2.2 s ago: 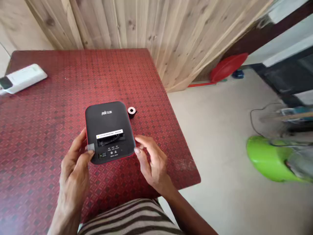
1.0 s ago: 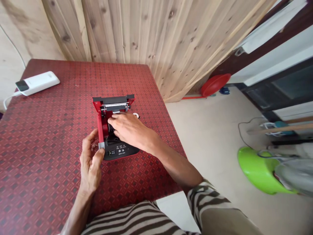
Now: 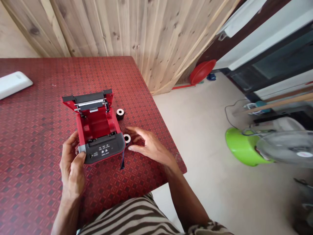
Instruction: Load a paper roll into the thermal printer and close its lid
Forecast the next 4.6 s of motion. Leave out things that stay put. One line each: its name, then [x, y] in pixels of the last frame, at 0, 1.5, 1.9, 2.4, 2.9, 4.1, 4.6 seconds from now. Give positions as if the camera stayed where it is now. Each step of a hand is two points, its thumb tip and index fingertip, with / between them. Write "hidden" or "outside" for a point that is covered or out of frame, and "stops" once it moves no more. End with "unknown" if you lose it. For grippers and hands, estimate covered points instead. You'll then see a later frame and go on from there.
black paper roll with white ends: [120, 114] [96, 128] [96, 126] [96, 130] [96, 129] [98, 130] hidden
left hand: [82, 149]/[78, 132] [85, 150]/[80, 133] [85, 150]/[80, 133] [84, 150]/[81, 132] [85, 150]/[81, 133] [64, 99]/[69, 99] [84, 136]/[81, 122]
right hand: [130, 145]/[124, 131] [101, 125]/[96, 128] [105, 124]/[101, 128] [100, 124]/[101, 130] [95, 149]/[93, 147] [103, 146]/[97, 150] [104, 146]/[96, 147]

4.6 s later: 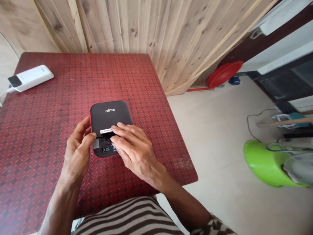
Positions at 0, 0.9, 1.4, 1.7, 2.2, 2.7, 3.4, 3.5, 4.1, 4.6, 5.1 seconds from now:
red and black thermal printer with hinged lid: [112, 128] [114, 128] [112, 129] [110, 123] [111, 123] [111, 124] [110, 123] [109, 123] [109, 122] [110, 124] [111, 124]
black paper roll with white ends: hidden [138, 137] [138, 137] [138, 137] [138, 137] [138, 137] [138, 137] [138, 137] [137, 137] [112, 125] [107, 125]
black paper roll with white ends: hidden hidden [114, 125] [114, 125] [107, 124] [107, 121] [139, 110] [134, 115] stops
left hand: [97, 130]/[95, 116] [96, 139]/[92, 124] [98, 139]/[93, 124] [94, 141]/[91, 125] [95, 142]/[92, 126] stops
right hand: [116, 142]/[109, 142] [145, 133]/[136, 130] [143, 133]/[136, 131] [126, 127]/[120, 125] [108, 120]/[108, 125] [109, 121]/[107, 122] [136, 113]/[138, 108] [131, 117]/[133, 113] [138, 141]/[133, 134] [117, 128]/[113, 126] [114, 120]/[112, 126]

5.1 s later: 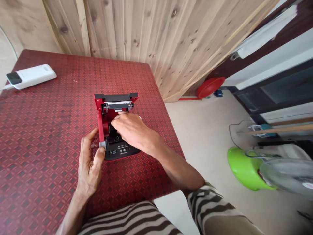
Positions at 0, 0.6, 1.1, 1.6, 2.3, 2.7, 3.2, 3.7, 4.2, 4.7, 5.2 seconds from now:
black paper roll with white ends: [113, 129] [118, 127] [121, 128] hidden hidden hidden hidden [119, 130] [113, 127] [115, 125] [154, 141]
left hand: [102, 144]/[98, 129] [102, 145]/[98, 130] [89, 82]/[96, 88] [107, 132]/[102, 119] [101, 136]/[99, 123] [104, 142]/[100, 129] [103, 143]/[102, 128] [102, 142]/[99, 129] [104, 144]/[99, 130] [105, 144]/[99, 130] [101, 143]/[98, 129]
right hand: [119, 124]/[116, 130] [119, 146]/[113, 143] [125, 140]/[119, 143] [127, 145]/[121, 146] [129, 145]/[124, 139] [141, 146]/[139, 136] [145, 145]/[142, 137] [130, 131]/[122, 130] [117, 121]/[112, 125] [120, 124]/[114, 124] [149, 147]/[148, 140]

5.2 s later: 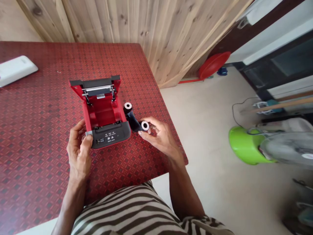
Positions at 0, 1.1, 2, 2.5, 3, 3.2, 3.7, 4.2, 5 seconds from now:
red and black thermal printer with hinged lid: [103, 114] [103, 114] [104, 115] [102, 114] [103, 114] [103, 114] [103, 114] [103, 114] [105, 120]
black paper roll with white ends: [144, 127] [135, 136] stops
black paper roll with white ends: [128, 108] [127, 107] [101, 118] [102, 115] [102, 116] [101, 115] [104, 115] [105, 118] hidden
left hand: [89, 134]/[86, 121] [88, 134]/[85, 121] [91, 134]/[88, 121] [91, 131]/[88, 120] [70, 105]/[72, 95] [92, 117]/[77, 99] [101, 125]/[103, 125] [69, 90]/[58, 80] [94, 121]/[92, 109]
right hand: [140, 133]/[138, 127] [126, 112]/[125, 107] [104, 112]/[101, 116] [102, 134]/[106, 133] [107, 123]/[103, 128] [104, 118]/[100, 122] [107, 124]/[107, 126] [112, 129]/[109, 132] [114, 131]/[108, 133]

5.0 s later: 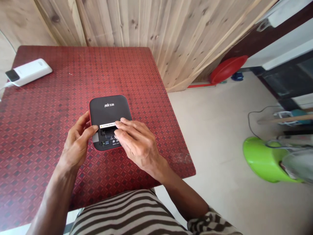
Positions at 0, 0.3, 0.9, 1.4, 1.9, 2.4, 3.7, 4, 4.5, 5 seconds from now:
red and black thermal printer with hinged lid: [111, 122] [111, 122] [112, 122] [112, 121] [112, 120] [110, 116] stops
black paper roll with white ends: hidden hidden hidden hidden hidden [109, 117] [109, 120] [141, 103] [136, 107] [137, 107]
left hand: [101, 123]/[99, 110] [96, 124]/[95, 110] [96, 133]/[91, 118] [95, 132]/[90, 117] [97, 132]/[92, 116] [96, 133]/[93, 117] stops
right hand: [119, 134]/[113, 136] [125, 135]/[117, 129] [137, 127]/[131, 126] [136, 126]/[130, 126] [136, 125]/[131, 125] [112, 119]/[107, 121] [112, 121]/[106, 119] [136, 110]/[143, 102] [136, 113]/[140, 104] [137, 142]/[140, 136]

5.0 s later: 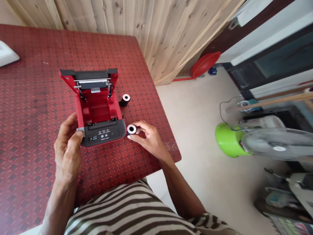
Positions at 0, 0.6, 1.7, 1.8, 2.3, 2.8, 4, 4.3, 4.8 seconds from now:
red and black thermal printer with hinged lid: [96, 110] [97, 110] [97, 110] [97, 110] [100, 115] stops
black paper roll with white ends: [131, 130] [94, 114] [97, 114] [98, 113] hidden hidden hidden hidden [97, 115]
left hand: [82, 129]/[78, 114] [82, 130]/[79, 115] [60, 112]/[64, 102] [45, 81]/[54, 80] [81, 106]/[68, 89] [87, 117]/[79, 101] [81, 130]/[80, 120] stops
right hand: [128, 136]/[130, 129] [100, 117]/[97, 114] [100, 128]/[97, 129] [99, 131]/[95, 126] [105, 131]/[101, 132] [106, 130]/[103, 133] [115, 132]/[109, 130] [120, 130]/[114, 128] [117, 123]/[111, 123]

